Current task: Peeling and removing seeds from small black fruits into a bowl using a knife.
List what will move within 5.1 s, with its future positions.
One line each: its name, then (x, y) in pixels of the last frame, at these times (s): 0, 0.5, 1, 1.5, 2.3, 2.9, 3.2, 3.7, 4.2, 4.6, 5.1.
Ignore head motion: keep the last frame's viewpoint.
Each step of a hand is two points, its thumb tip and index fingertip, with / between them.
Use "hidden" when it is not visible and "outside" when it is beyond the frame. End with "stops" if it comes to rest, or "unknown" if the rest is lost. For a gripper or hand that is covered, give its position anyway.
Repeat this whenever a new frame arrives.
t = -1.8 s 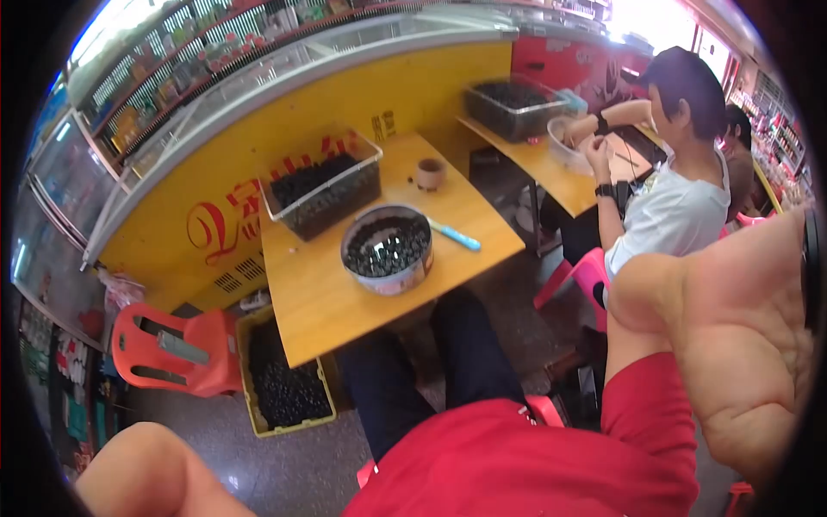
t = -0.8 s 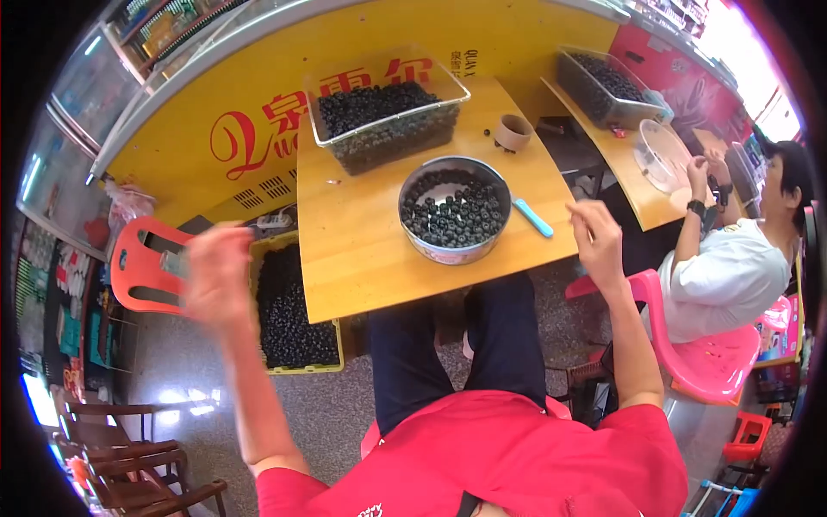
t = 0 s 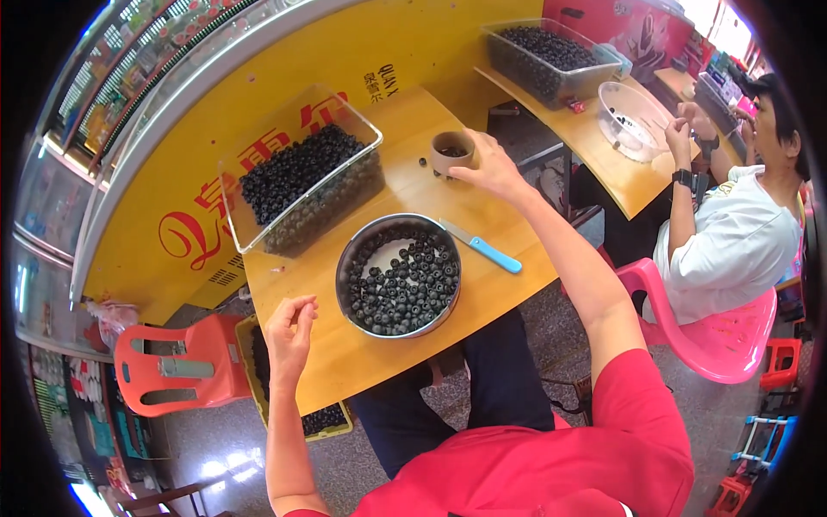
small brown cup: (452, 153) (456, 143) (460, 144) (453, 147) (464, 165) (460, 153) stops
small pile of black fruit scraps: (451, 151) (443, 166) (451, 166) (451, 166) (459, 161) (459, 155) stops
left hand: (310, 305)/(312, 297) (425, 174)/(416, 157) (442, 185)/(426, 169) (423, 163)/(417, 150) (424, 151)/(426, 149) (440, 130)/(441, 154) (439, 165)/(420, 142) (450, 184)/(442, 162) (428, 161)/(439, 159) (430, 156)/(437, 157) (429, 166)/(434, 161)
right hand: (458, 167)/(468, 131) (454, 151)/(467, 129) (463, 137)/(478, 139) (449, 151)/(471, 143) (464, 183)/(480, 137) (459, 169)/(479, 135) stops

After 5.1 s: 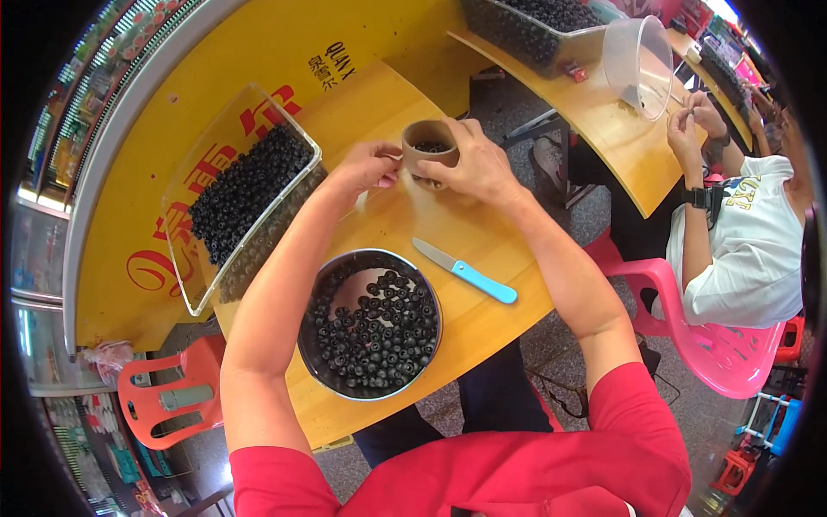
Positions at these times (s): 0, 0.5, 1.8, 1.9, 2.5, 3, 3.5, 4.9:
small brown cup: (429, 146) (430, 157) (432, 163) (434, 162) (428, 168) stops
blue-handled knife: (464, 270) (464, 270) (464, 270) (464, 270) (464, 270) (461, 264) (458, 258) (432, 385)
small pile of black fruit scraps: (432, 146) (430, 155) (433, 163) (434, 162) (427, 167) stops
left hand: (396, 163)/(403, 154) (391, 167)/(401, 151) (411, 191)/(400, 155) (410, 191)/(399, 155) (404, 175)/(412, 159) (491, 474)/(531, 450) (368, 412)/(361, 395) (331, 351)/(333, 347)
right hand: (427, 169)/(448, 119) (441, 185)/(442, 122) (444, 183)/(441, 131) (443, 184)/(440, 132) (469, 127)/(490, 67) outside (472, 258)/(478, 241) (431, 393)/(421, 381)

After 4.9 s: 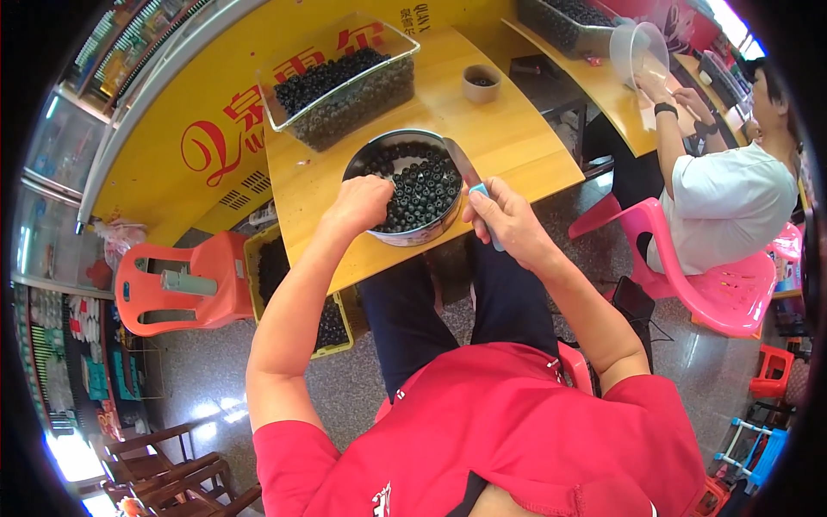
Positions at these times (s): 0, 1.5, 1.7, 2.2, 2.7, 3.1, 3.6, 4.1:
blue-handled knife: (477, 189) (440, 201) (464, 193) (456, 199) (457, 199) (457, 198) (424, 198) (436, 202)
small black fruit: hidden (406, 204) (430, 198) (427, 211) (425, 213) (422, 214) hidden hidden
left hand: (377, 202)/(378, 201) (397, 220)/(394, 205) (422, 211)/(421, 200) (430, 223)/(424, 209) (427, 228)/(424, 210) (421, 227)/(418, 211) (382, 222)/(382, 209) (393, 225)/(393, 209)
right hand: (476, 193)/(465, 195) (420, 207)/(421, 217) (445, 199)/(441, 205) (442, 203)/(439, 212) (443, 203)/(438, 214) (439, 205)/(433, 215) (412, 218)/(414, 221) (438, 224)/(434, 227)

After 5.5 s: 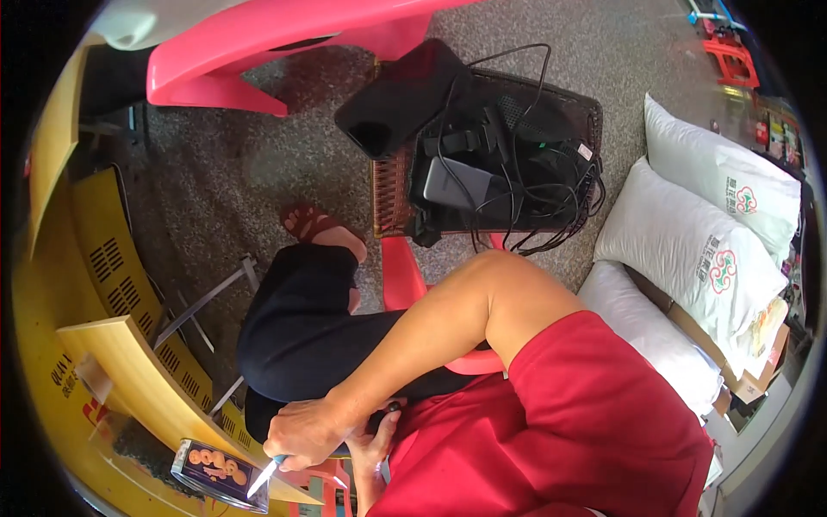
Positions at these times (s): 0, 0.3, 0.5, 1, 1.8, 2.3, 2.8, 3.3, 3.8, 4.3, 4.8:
blue-handled knife: (275, 463) (275, 460) (268, 459) (264, 462) (263, 461) (264, 462) (269, 446) (249, 452) hidden outside outside
left hand: (396, 412)/(391, 401) (394, 411)/(389, 399) (394, 412)/(387, 398) (394, 410)/(387, 396) (392, 411)/(388, 399) (394, 412)/(385, 400) (392, 399)/(387, 390) (390, 399)/(385, 390) (386, 441)/(385, 433) outside outside
right hand: (293, 469)/(293, 453) (291, 464)/(292, 449) (285, 464)/(288, 450) (283, 464)/(288, 454) (280, 465)/(283, 455) (281, 464)/(283, 454) (284, 454)/(287, 442) (275, 475)/(270, 464) unknown

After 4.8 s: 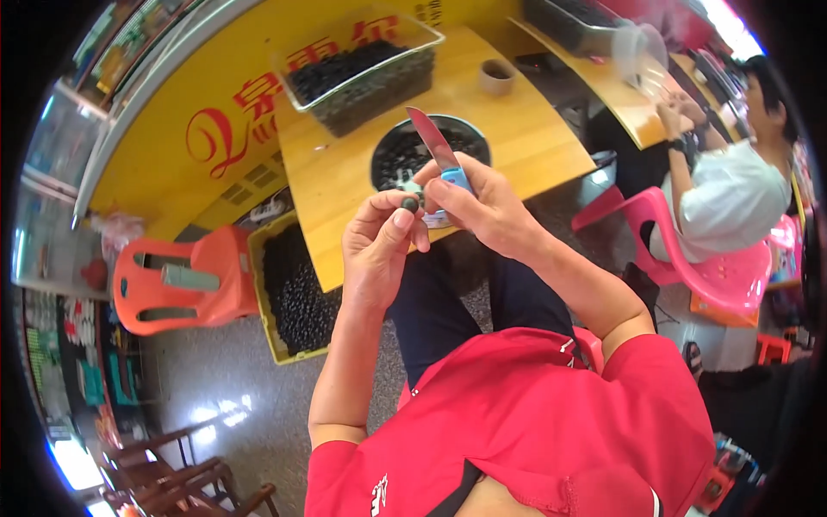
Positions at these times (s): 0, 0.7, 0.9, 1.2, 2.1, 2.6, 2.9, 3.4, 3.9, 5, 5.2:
blue-handled knife: (451, 173) (457, 191) (458, 177) (460, 170) (490, 150) (484, 156) (498, 157) (474, 137) (480, 133) (457, 164) (456, 163)
small black fruit: (410, 204) (435, 187) (439, 185) (434, 182) hidden hidden hidden hidden hidden hidden hidden
left hand: (405, 214)/(411, 200) (432, 196)/(433, 180) (436, 195)/(434, 182) (432, 189)/(432, 176) (275, 292)/(263, 292) (428, 178)/(426, 169) (429, 180)/(426, 173) (441, 157)/(438, 146) (443, 166)/(440, 153) (435, 163)/(432, 156) (435, 164)/(432, 157)
right hand: (435, 192)/(425, 195) (467, 195)/(462, 178) (469, 184)/(466, 167) (456, 183)/(453, 171) (485, 155)/(473, 158) (486, 167)/(474, 167) (495, 164)/(483, 165) (460, 145)/(450, 148) (464, 144)/(454, 151) (468, 168)/(460, 150) (468, 167)/(459, 147)

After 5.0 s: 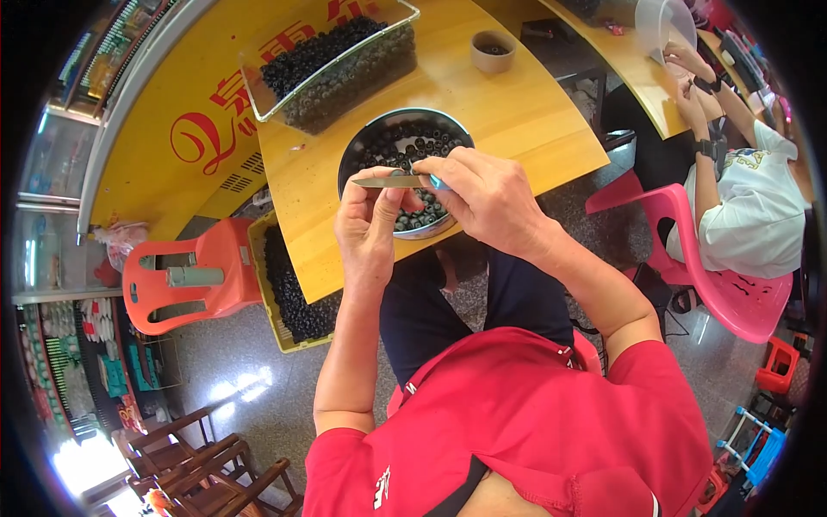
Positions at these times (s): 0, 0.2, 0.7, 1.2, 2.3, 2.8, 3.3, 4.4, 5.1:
blue-handled knife: (425, 181) (425, 179) (431, 162) (418, 169) (421, 170) (414, 182) (433, 159) (431, 182) (448, 158)
small black fruit: (398, 174) (398, 176) (397, 187) (391, 187) (396, 196) (390, 203) (405, 189) (402, 182) (404, 176)
left hand: (398, 184)/(397, 172) (397, 185)/(396, 173) (397, 197)/(395, 184) (389, 198)/(389, 183) (400, 208)/(395, 191) (393, 219)/(386, 203) (413, 205)/(396, 191) (403, 192)/(402, 181) (402, 188)/(400, 176)
right hand: (441, 184)/(428, 165) (441, 182)/(427, 161) (414, 185)/(418, 187) (413, 184)/(411, 176) (400, 191)/(405, 199) (401, 197)/(403, 200) (413, 176)/(404, 177) (442, 186)/(435, 170) (441, 171)/(445, 161)

